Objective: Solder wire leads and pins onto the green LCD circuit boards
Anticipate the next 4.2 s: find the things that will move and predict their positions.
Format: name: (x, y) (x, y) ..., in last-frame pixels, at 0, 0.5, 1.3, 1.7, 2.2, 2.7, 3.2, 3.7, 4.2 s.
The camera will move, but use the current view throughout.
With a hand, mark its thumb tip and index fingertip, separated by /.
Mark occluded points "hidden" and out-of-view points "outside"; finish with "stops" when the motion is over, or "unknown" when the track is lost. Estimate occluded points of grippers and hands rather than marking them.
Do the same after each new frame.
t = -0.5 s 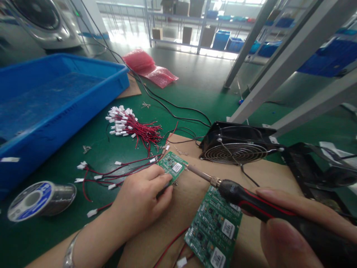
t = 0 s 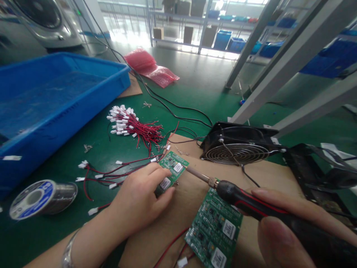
black and red soldering iron: hidden (249, 204) (245, 203) (245, 203) (245, 204) (255, 201) (275, 196) (269, 190) (269, 190)
short piece of solder wire: hidden (165, 171) (165, 174) (165, 174) (168, 175) (158, 167) (182, 156) hidden hidden
left hand: (169, 185)/(172, 180) (154, 176)/(157, 171) (159, 177)/(162, 174) (159, 178)/(163, 175) (161, 177)/(165, 175) (152, 166)/(152, 165) (177, 158)/(179, 157) (178, 163)/(181, 164) (178, 164)/(182, 164)

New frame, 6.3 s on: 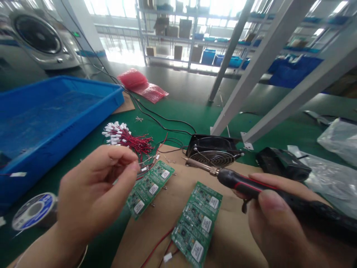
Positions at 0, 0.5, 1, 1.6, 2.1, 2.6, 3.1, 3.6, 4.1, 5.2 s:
black and red soldering iron: (259, 191) outside outside outside stops
green LCD circuit board with leads: (162, 172) (162, 172) (162, 172) (160, 170) (158, 172) (156, 177) (159, 190) (154, 198) (134, 194) (159, 190)
green LCD circuit board with leads: (150, 187) (150, 187) (150, 187) (150, 192) (150, 199) (148, 207) (147, 238) (147, 251) (118, 244) (121, 224)
green LCD circuit board with leads: (137, 204) (137, 204) (137, 204) (137, 219) (138, 236) (136, 251) outside outside outside outside
right hand: (254, 187)/(249, 178) outside outside unknown

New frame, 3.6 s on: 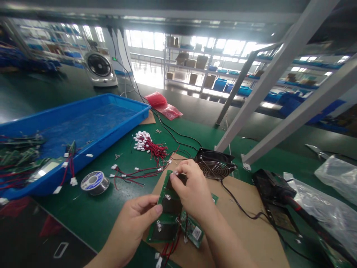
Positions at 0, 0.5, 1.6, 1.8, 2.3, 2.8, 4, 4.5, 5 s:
green LCD circuit board with leads: (174, 181) (163, 176) (179, 175) (179, 176) (180, 176) (174, 186) (166, 197) hidden hidden
green LCD circuit board with leads: (170, 205) (157, 197) (162, 184) (161, 185) (164, 181) (131, 177) (177, 186) (173, 201) (173, 201)
green LCD circuit board with leads: (164, 229) (149, 218) (141, 194) (141, 191) (147, 189) (110, 187) (123, 199) (147, 199) (145, 205)
green LCD circuit board with leads: (196, 216) (196, 216) (196, 216) (196, 216) (196, 216) (196, 216) (196, 216) (196, 216) (195, 205)
green LCD circuit board with leads: (193, 231) (193, 231) (193, 231) (193, 231) (193, 231) (193, 231) (193, 231) (193, 231) (183, 210)
left hand: (165, 206)/(169, 196) (149, 192)/(151, 186) (146, 189)/(156, 172) (154, 187)/(158, 172) (156, 185)/(157, 176) (129, 184)/(129, 167) (140, 199)/(139, 183) (159, 204)/(157, 191) (189, 211)/(195, 203)
right hand: (174, 174)/(173, 178) (172, 176)/(175, 162) (171, 173)/(170, 170) (172, 177)/(171, 173) (176, 176)/(177, 180) (168, 186)/(169, 182) (166, 190)/(169, 177) (194, 201)/(185, 190) (227, 185)/(221, 178)

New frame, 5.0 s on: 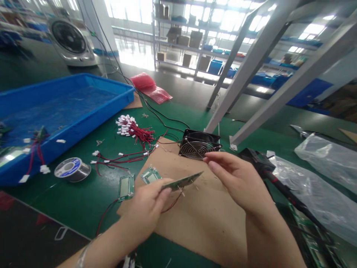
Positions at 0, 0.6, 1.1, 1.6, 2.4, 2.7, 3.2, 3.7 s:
green LCD circuit board with leads: (194, 177) (192, 171) (190, 173) (176, 184) (175, 190) (175, 190) hidden hidden
green LCD circuit board with leads: (180, 183) (173, 178) (170, 179) (139, 166) (182, 180) (181, 189) (171, 187) (172, 190)
green LCD circuit board with leads: (166, 188) (154, 183) (150, 185) (119, 178) (161, 181) (145, 196) (154, 195) (154, 197)
left hand: (171, 188)/(178, 181) (163, 178)/(167, 168) (162, 177)/(166, 168) (129, 170)/(132, 157) (168, 180)/(169, 176) (149, 189)/(158, 177) (151, 189)/(154, 177) (118, 195)/(121, 197)
right hand: (208, 161)/(204, 155) (185, 170)/(183, 169) (184, 169)/(180, 171) (176, 180)/(176, 172) (179, 181)/(175, 178) (180, 181)/(177, 176) (168, 188)/(165, 180) (184, 216)/(165, 205)

